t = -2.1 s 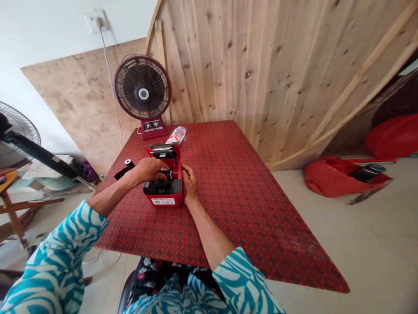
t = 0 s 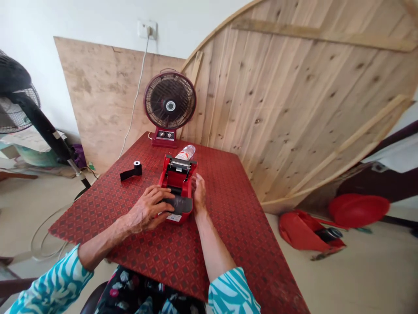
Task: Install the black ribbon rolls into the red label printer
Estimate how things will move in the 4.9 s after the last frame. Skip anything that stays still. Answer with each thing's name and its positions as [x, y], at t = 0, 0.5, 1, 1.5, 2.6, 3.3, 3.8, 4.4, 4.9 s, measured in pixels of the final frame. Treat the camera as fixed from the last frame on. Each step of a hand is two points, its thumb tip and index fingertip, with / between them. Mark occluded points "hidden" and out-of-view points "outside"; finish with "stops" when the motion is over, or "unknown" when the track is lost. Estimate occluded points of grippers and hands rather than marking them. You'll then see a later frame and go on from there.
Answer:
black ribbon roll with white core: [176, 191] hidden hidden hidden [174, 191] [174, 191] [174, 188] [180, 183] [153, 158]
left hand: [169, 213]/[173, 211] [168, 218]/[173, 212] [165, 181]/[163, 169] [163, 183]/[164, 169] [156, 194]/[164, 171] [159, 189]/[166, 177] [178, 189]/[178, 192] [176, 186]/[183, 177] [152, 156]/[154, 147]
right hand: [197, 178]/[194, 174] [191, 178]/[189, 176] [190, 181]/[192, 174] [191, 182]/[193, 174] [193, 186]/[188, 180] stops

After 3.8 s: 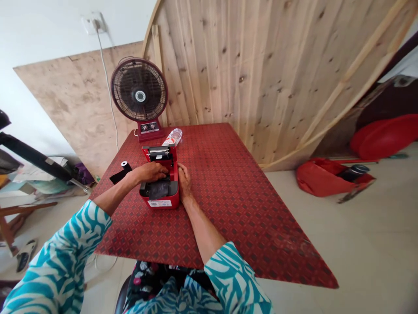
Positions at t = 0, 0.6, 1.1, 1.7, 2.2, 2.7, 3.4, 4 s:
black ribbon roll with white core: [161, 178] [160, 172] [135, 156] [142, 160] stops
black ribbon roll with white core: [126, 167] [126, 167] [126, 167] [126, 167] [125, 168] [154, 171] [161, 177] [162, 179]
left hand: [166, 178]/[167, 180] [159, 176]/[165, 165] [135, 155]/[136, 146] [135, 155]/[135, 153] [129, 169]/[130, 166] [152, 176]/[156, 166] [165, 176]/[167, 174] [160, 182]/[162, 183]

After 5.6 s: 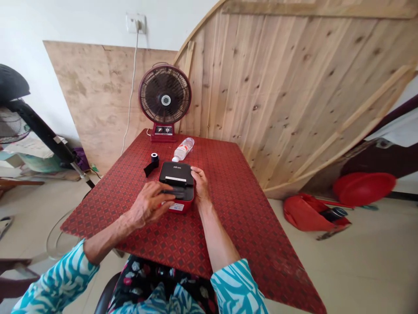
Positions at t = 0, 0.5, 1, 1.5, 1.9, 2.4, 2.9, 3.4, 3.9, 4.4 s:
black ribbon roll with white core: hidden hidden hidden hidden hidden [176, 182] [176, 180] [177, 177] [180, 177] [156, 156]
left hand: [169, 199]/[174, 195] [164, 174]/[162, 164] [161, 177]/[164, 167] [160, 184]/[165, 167] [160, 185]/[165, 169] [159, 185]/[165, 168] [180, 180]/[184, 181] [175, 183]/[182, 181] [175, 180]/[180, 175] [150, 160]/[148, 153]

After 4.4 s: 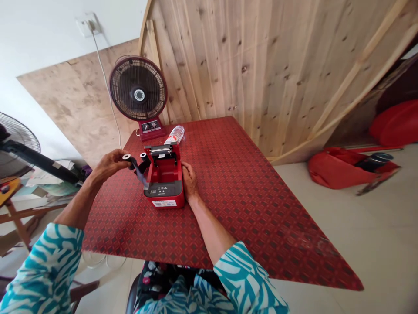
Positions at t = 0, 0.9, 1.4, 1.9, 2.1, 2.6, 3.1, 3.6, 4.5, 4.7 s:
black ribbon roll with white core: [144, 160] [144, 160] [144, 160] [141, 157] [130, 155] [166, 171] [164, 176] [166, 178] [163, 180] [162, 179]
left hand: [133, 165]/[131, 158] [127, 165]/[128, 159] [140, 161]/[141, 158] [141, 157]/[138, 153] [131, 155]/[129, 150] [169, 176]/[171, 169] [170, 178]/[172, 179] [162, 190]/[164, 182] [159, 201]/[162, 198] [160, 204]/[162, 199]
right hand: [183, 167]/[179, 163] [184, 167]/[180, 164] [184, 167]/[180, 164] [184, 168]/[180, 164] [184, 167]/[180, 163] [183, 167]/[178, 163] [183, 167]/[179, 162] [183, 168]/[179, 163] [183, 166]/[181, 163] [179, 151]/[175, 150]

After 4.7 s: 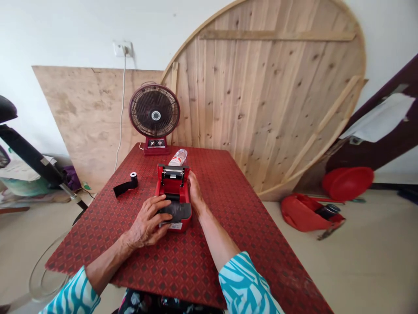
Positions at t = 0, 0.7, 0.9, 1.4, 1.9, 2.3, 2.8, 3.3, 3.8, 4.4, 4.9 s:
black ribbon roll with white core: [172, 198] hidden hidden hidden hidden [172, 190] [172, 190] [173, 191] [172, 190] [172, 191] [150, 169]
left hand: [167, 224]/[172, 219] [158, 190]/[156, 179] [162, 189]/[159, 178] [160, 192]/[159, 179] [156, 204]/[162, 181] [156, 205]/[161, 182] [154, 204]/[162, 184] [170, 194]/[175, 193] [171, 195]/[175, 189] [173, 195]/[175, 191] [148, 173]/[149, 166]
right hand: [188, 173]/[183, 171] [186, 185]/[186, 178] stops

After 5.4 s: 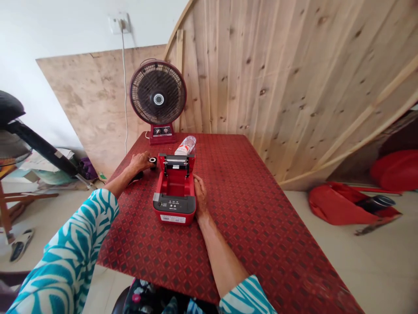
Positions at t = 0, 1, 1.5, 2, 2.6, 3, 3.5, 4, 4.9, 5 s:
black ribbon roll with white core: [138, 175] [135, 172] [175, 183] [173, 186] [177, 190] [176, 193] [174, 192] hidden hidden hidden
left hand: [153, 166]/[150, 160] [137, 173]/[137, 167] [176, 189]/[178, 181] [178, 188]/[180, 185] [172, 194]/[173, 193] [170, 213]/[173, 213] [170, 216]/[175, 216] [169, 217]/[174, 216] [162, 183]/[163, 170] [162, 183]/[163, 170]
right hand: [195, 180]/[190, 175] [195, 179]/[190, 175] [193, 179]/[189, 174] [194, 179]/[189, 173] [194, 179]/[189, 174] [194, 179]/[189, 174] [196, 176]/[189, 175] [197, 171]/[190, 174] [190, 179]/[192, 169] [191, 179]/[193, 169]

